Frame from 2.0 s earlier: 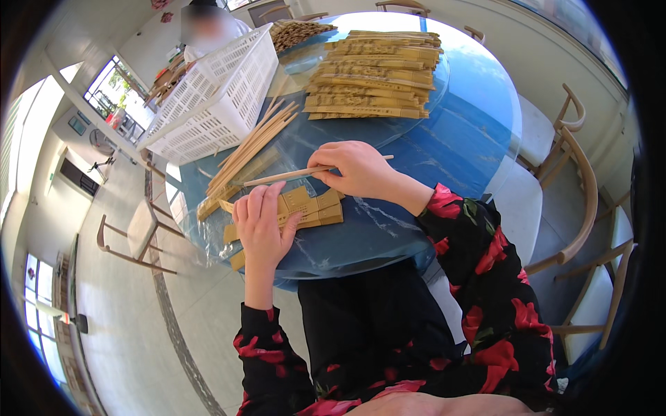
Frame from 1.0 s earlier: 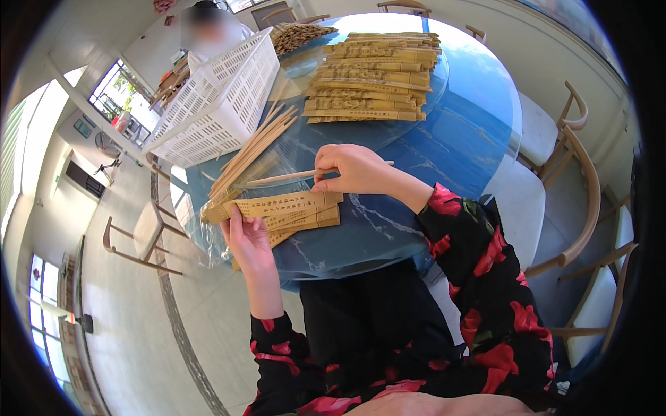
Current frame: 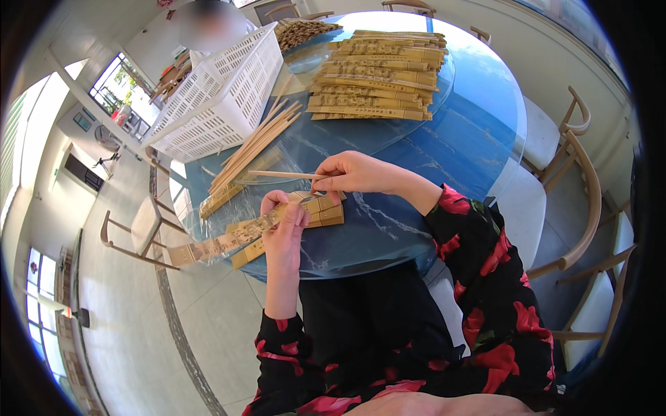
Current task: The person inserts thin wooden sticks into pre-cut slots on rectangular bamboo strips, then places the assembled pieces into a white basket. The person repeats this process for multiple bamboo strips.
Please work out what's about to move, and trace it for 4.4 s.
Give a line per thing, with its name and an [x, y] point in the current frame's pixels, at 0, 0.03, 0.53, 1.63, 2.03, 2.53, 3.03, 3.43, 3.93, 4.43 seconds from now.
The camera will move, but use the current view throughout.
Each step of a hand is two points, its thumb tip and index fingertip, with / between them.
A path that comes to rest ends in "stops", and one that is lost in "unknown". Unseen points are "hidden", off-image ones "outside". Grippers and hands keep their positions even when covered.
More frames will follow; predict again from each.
thin wooden chopstick: [315, 177] [316, 176] [330, 151] [333, 168] [335, 152] [360, 153] [365, 154] [366, 157] [331, 164] [335, 172]
printed tan chopstick sleeve: [250, 228] [254, 228] [284, 172] [286, 195] [278, 193] [268, 194] [272, 194] [272, 194] [290, 198] [290, 196]
left hand: [286, 201]/[285, 195] [288, 200]/[286, 193] [309, 200]/[307, 198] [326, 198]/[326, 174] [317, 191]/[313, 169] [304, 184]/[298, 164] [308, 187]/[303, 164] [307, 188]/[302, 164] [325, 197]/[320, 171] [329, 203]/[316, 192]
right hand: [315, 185]/[315, 190] [316, 183]/[315, 189] [326, 165]/[326, 172] [335, 183]/[338, 185] [333, 158]/[334, 168] [370, 152]/[362, 154] [371, 155]/[364, 157] [371, 157]/[366, 163] [330, 179]/[332, 185] [338, 188]/[340, 195]

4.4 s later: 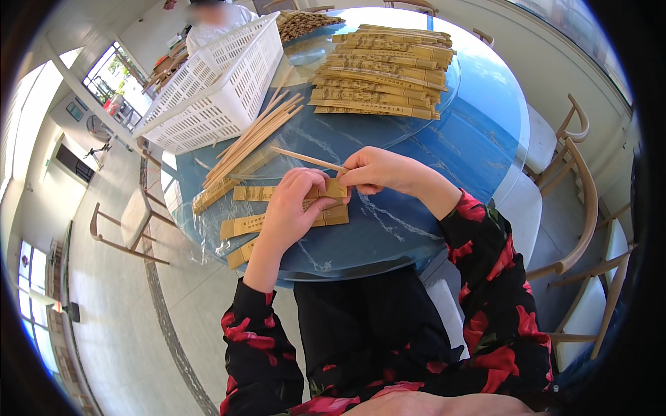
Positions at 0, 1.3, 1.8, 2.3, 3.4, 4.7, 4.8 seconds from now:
thin wooden chopstick: [338, 168] [342, 164] [368, 153] [366, 166] [316, 169] hidden hidden
printed tan chopstick sleeve: [290, 192] [284, 194] [264, 189] [272, 195] [255, 198] [275, 210] [272, 215]
left hand: [331, 200]/[317, 189] [328, 197]/[326, 178] [306, 182]/[299, 165] [319, 192]/[315, 173] [291, 171]/[290, 169] [319, 186]/[321, 181] [322, 186]/[324, 182]
right hand: [341, 186]/[343, 192] [338, 173]/[342, 180] [374, 151]/[365, 155] [360, 169]/[358, 167] [360, 148]/[357, 149] [335, 180]/[337, 176] [335, 160]/[337, 157]

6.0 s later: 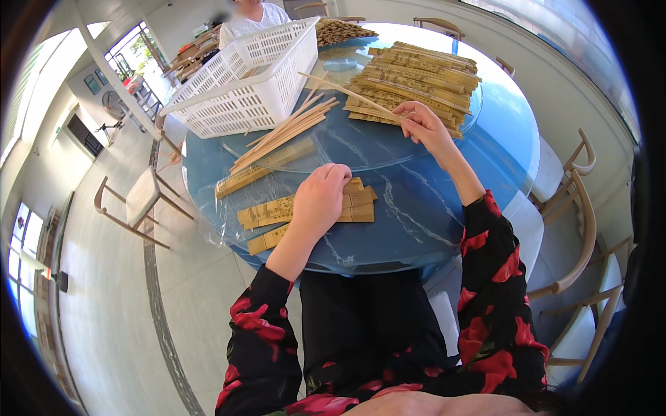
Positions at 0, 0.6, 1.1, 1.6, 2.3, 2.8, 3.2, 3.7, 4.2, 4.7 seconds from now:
printed tan chopstick sleeve: [293, 204] [289, 200] [289, 200] [285, 199] [285, 194] [287, 188] [299, 186] [304, 194] [407, 97] [414, 94]
thin wooden chopstick: [359, 97] [396, 133] [400, 130] [388, 137] [335, 168] [331, 171] hidden hidden hidden hidden
left hand: [345, 178]/[345, 176] [328, 170]/[327, 168] [327, 168]/[327, 167] [322, 168]/[322, 166] [321, 168]/[321, 165] [321, 168]/[322, 166] [338, 187]/[345, 179] [339, 183]/[346, 172] [347, 190]/[361, 176] [335, 176]/[342, 166]
right hand: [400, 119]/[391, 114] [453, 89]/[439, 100] [448, 90]/[438, 102] [429, 106]/[422, 112] [381, 134]/[360, 148] [374, 153]/[356, 153] [353, 189]/[343, 180] [352, 180]/[353, 181] [452, 97]/[450, 97] [383, 147]/[376, 128]

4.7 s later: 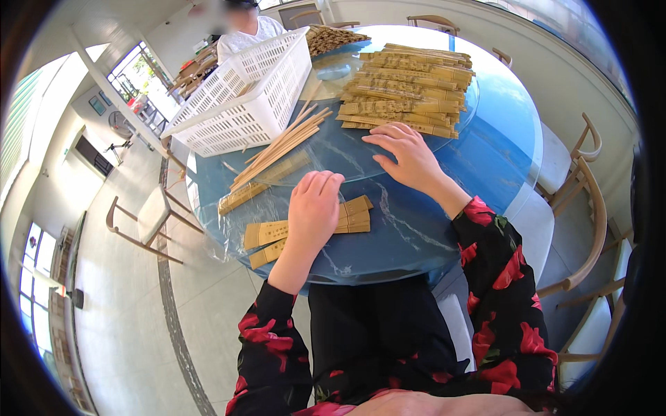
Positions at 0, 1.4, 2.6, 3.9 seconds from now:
thin wooden chopstick: hidden [372, 166] [371, 183] [352, 191]
left hand: [331, 188]/[336, 178] [332, 217]/[324, 206] [334, 216]/[335, 213] [335, 214]/[328, 195]
right hand: [378, 154]/[369, 136] [368, 169]/[367, 166] [364, 186]/[364, 185] [352, 195]/[348, 190]

